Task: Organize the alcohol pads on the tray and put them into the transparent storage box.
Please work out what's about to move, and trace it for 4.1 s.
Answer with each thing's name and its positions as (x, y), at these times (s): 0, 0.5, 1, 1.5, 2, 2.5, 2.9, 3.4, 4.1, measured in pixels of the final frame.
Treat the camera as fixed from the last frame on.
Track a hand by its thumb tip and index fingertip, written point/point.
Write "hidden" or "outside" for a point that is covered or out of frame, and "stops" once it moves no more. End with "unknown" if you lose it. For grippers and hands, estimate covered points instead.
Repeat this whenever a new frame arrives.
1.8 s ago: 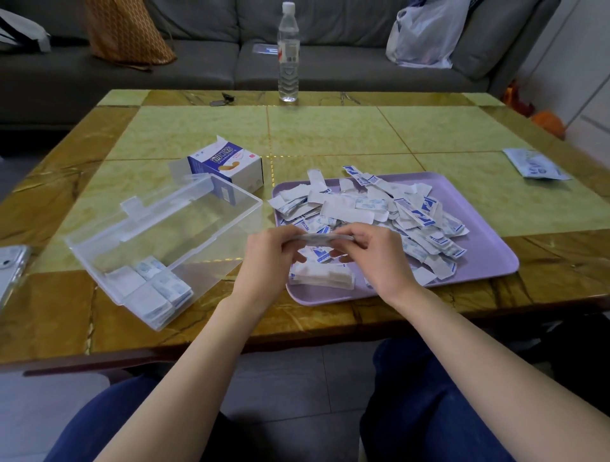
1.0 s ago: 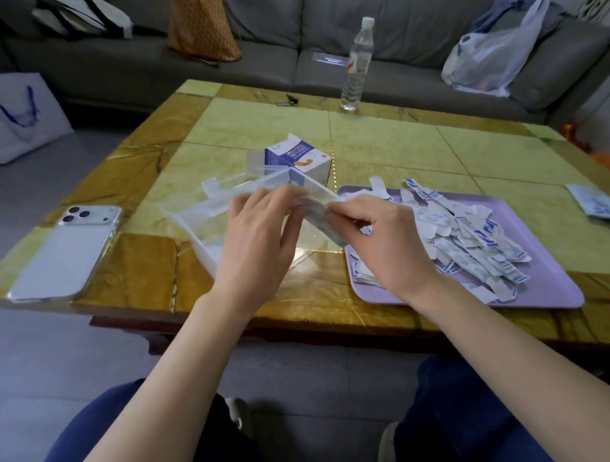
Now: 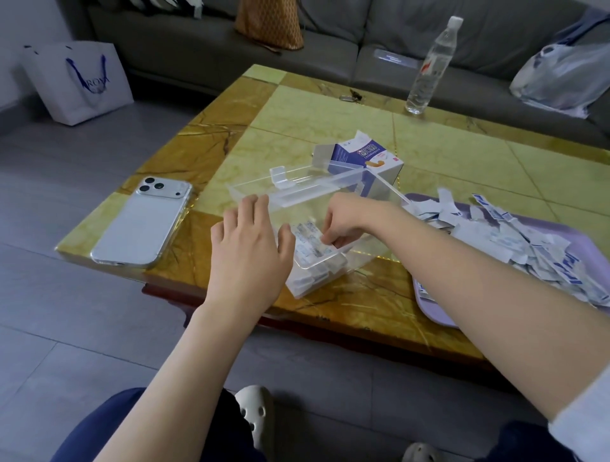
stack of blue-printed pads: (313, 240) (313, 243) (307, 246) (302, 249) stops
stack of blue-printed pads: (437, 293) (437, 293) (437, 293) (443, 293) (443, 291) (445, 282) (440, 283) (456, 239) (379, 209)
left hand: (286, 221)/(264, 191) (285, 219)/(264, 187) (351, 208)/(363, 200) (442, 288)/(449, 266) (442, 271)/(444, 274) (444, 271)/(445, 259) (425, 273)/(436, 274) (451, 231)/(447, 233) (365, 197)/(371, 190)
right hand: (320, 242)/(328, 235) (318, 228)/(322, 237) (397, 170)/(387, 167) (449, 314)/(448, 276) (469, 280)/(455, 276) (473, 287)/(454, 259) (468, 289)/(444, 270) (477, 251)/(463, 228) (392, 204)/(381, 201)

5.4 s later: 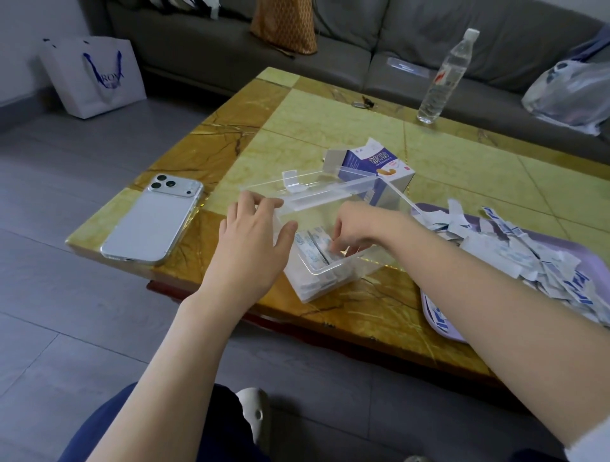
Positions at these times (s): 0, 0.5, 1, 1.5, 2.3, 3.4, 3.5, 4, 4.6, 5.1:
stack of blue-printed pads: hidden hidden hidden hidden (502, 291) (470, 289) (467, 288) (476, 286) (467, 296) (476, 279)
left hand: (293, 215)/(282, 189) (289, 210)/(280, 185) (402, 233)/(411, 220) (451, 298)/(459, 280) (456, 293)/(456, 282) (445, 280)/(459, 264) (454, 288)/(468, 259) (458, 278)/(454, 277) (450, 281)/(459, 278) (451, 269)/(460, 277)
right hand: (327, 249)/(335, 247) (331, 223)/(333, 231) (458, 225)/(458, 215) (477, 269)/(465, 227) (509, 249)/(491, 248) (481, 291)/(470, 285) (481, 290)/(468, 285) (490, 306)/(483, 268) (481, 293)/(463, 278) (489, 288)/(482, 282)

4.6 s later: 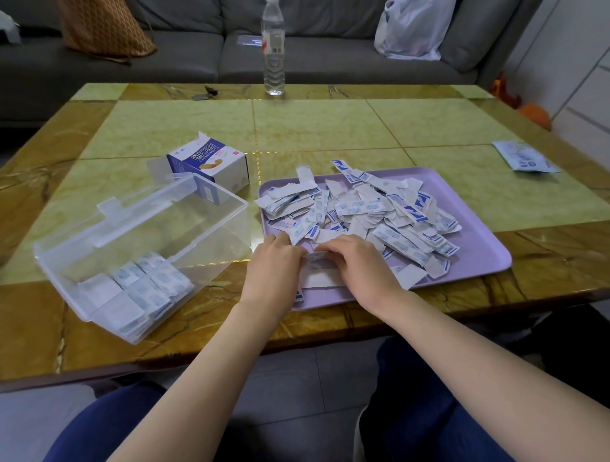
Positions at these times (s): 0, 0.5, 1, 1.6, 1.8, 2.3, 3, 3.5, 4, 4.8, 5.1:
stack of blue-printed pads: (320, 259) (314, 243) (308, 255) (305, 256) (298, 246) (242, 241) (182, 232) (180, 261) (189, 267) (181, 265) (177, 264)
left hand: (299, 252)/(310, 244) (286, 244)/(298, 247) (280, 261)/(294, 255) (281, 263)/(294, 246) (265, 252)/(281, 240) (215, 235)/(217, 242) (147, 275)/(149, 274) (123, 267)/(133, 267) (123, 266)/(133, 263) (147, 266)/(149, 257) (240, 282)/(250, 271)
right hand: (331, 251)/(313, 243) (329, 246)/(323, 242) (330, 254)/(309, 244) (317, 255)/(302, 245) (316, 258)/(298, 234) (256, 243)/(248, 229) (191, 224)/(190, 226) (190, 251)/(183, 247) (186, 243)/(189, 247) (209, 185)/(202, 179) (304, 234)/(313, 211)

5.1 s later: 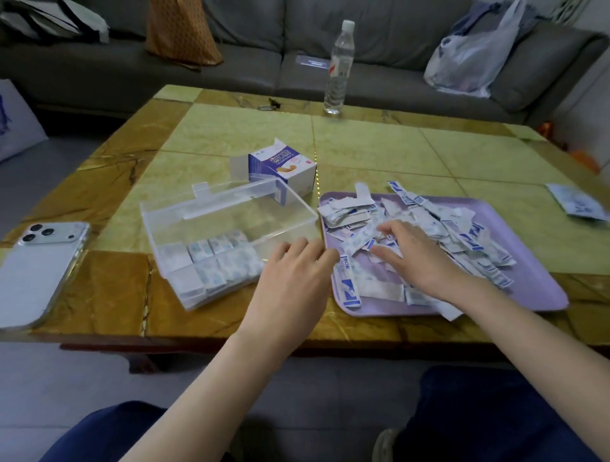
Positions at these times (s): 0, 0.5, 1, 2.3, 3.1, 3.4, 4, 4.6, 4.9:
stack of white-backed pads: hidden hidden hidden (405, 248) (420, 225) (427, 208) (395, 247) (387, 253) (386, 265)
left hand: (313, 279)/(325, 271) (365, 289)/(372, 247) (401, 259)/(401, 239) (391, 259)/(379, 238) (397, 236)/(395, 228) (397, 225)/(400, 192) (369, 255)/(369, 247) (370, 245)/(371, 241) (370, 260)/(372, 225)
right hand: (369, 246)/(376, 226) (396, 280)/(416, 234) (440, 243)/(452, 222) (393, 255)/(399, 235) (427, 234)/(446, 250) (450, 215)/(446, 220) (413, 251)/(403, 234) (402, 255)/(391, 250) (397, 253)/(396, 254)

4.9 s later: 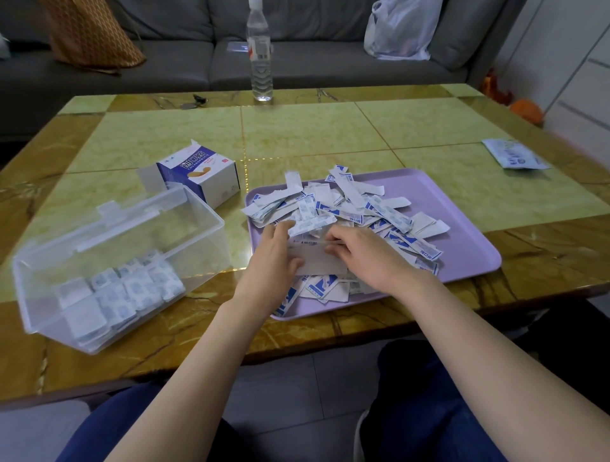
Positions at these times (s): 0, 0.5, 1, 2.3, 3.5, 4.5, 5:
transparent plastic storage box: (119, 267) (119, 267) (119, 267) (119, 267) (119, 267) (119, 267) (133, 254)
stack of white-backed pads: (315, 258) (311, 244) (310, 250) (307, 250) (293, 253) (161, 244) (164, 237)
left hand: (298, 256)/(295, 218) (298, 242)/(298, 237) (294, 256)/(293, 244) (289, 258)/(293, 236) (284, 255)/(286, 259) (137, 229)/(134, 203) (122, 275)/(120, 279)
right hand: (323, 243)/(323, 244) (321, 245)/(311, 239) (323, 253)/(306, 231) (321, 256)/(305, 227) (311, 258)/(290, 247) (161, 240)/(165, 242) (173, 229)/(184, 238)

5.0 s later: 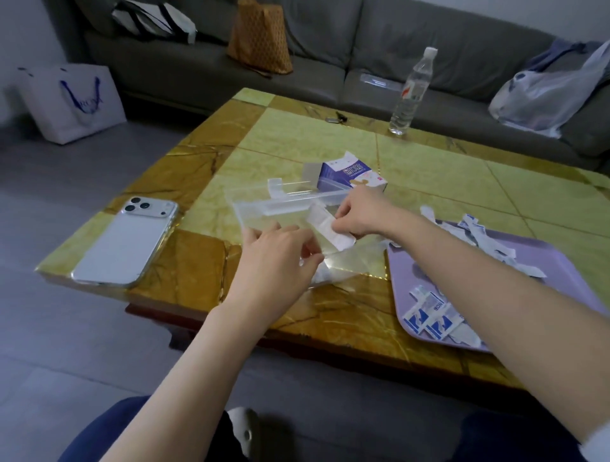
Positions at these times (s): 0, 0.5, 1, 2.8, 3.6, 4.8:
stack of white-backed pads: (330, 227) (332, 250) (325, 254) (318, 266) hidden (315, 254)
left hand: (324, 247)/(320, 250) (322, 244)/(319, 248) (313, 246)/(314, 250) (316, 246)/(312, 254) (324, 242)/(326, 238) (447, 331)/(427, 287)
right hand: (341, 223)/(344, 233) (338, 243)/(344, 243) (328, 245)/(335, 246) (317, 247)/(320, 244) (360, 192)/(350, 187) (460, 316)/(476, 272)

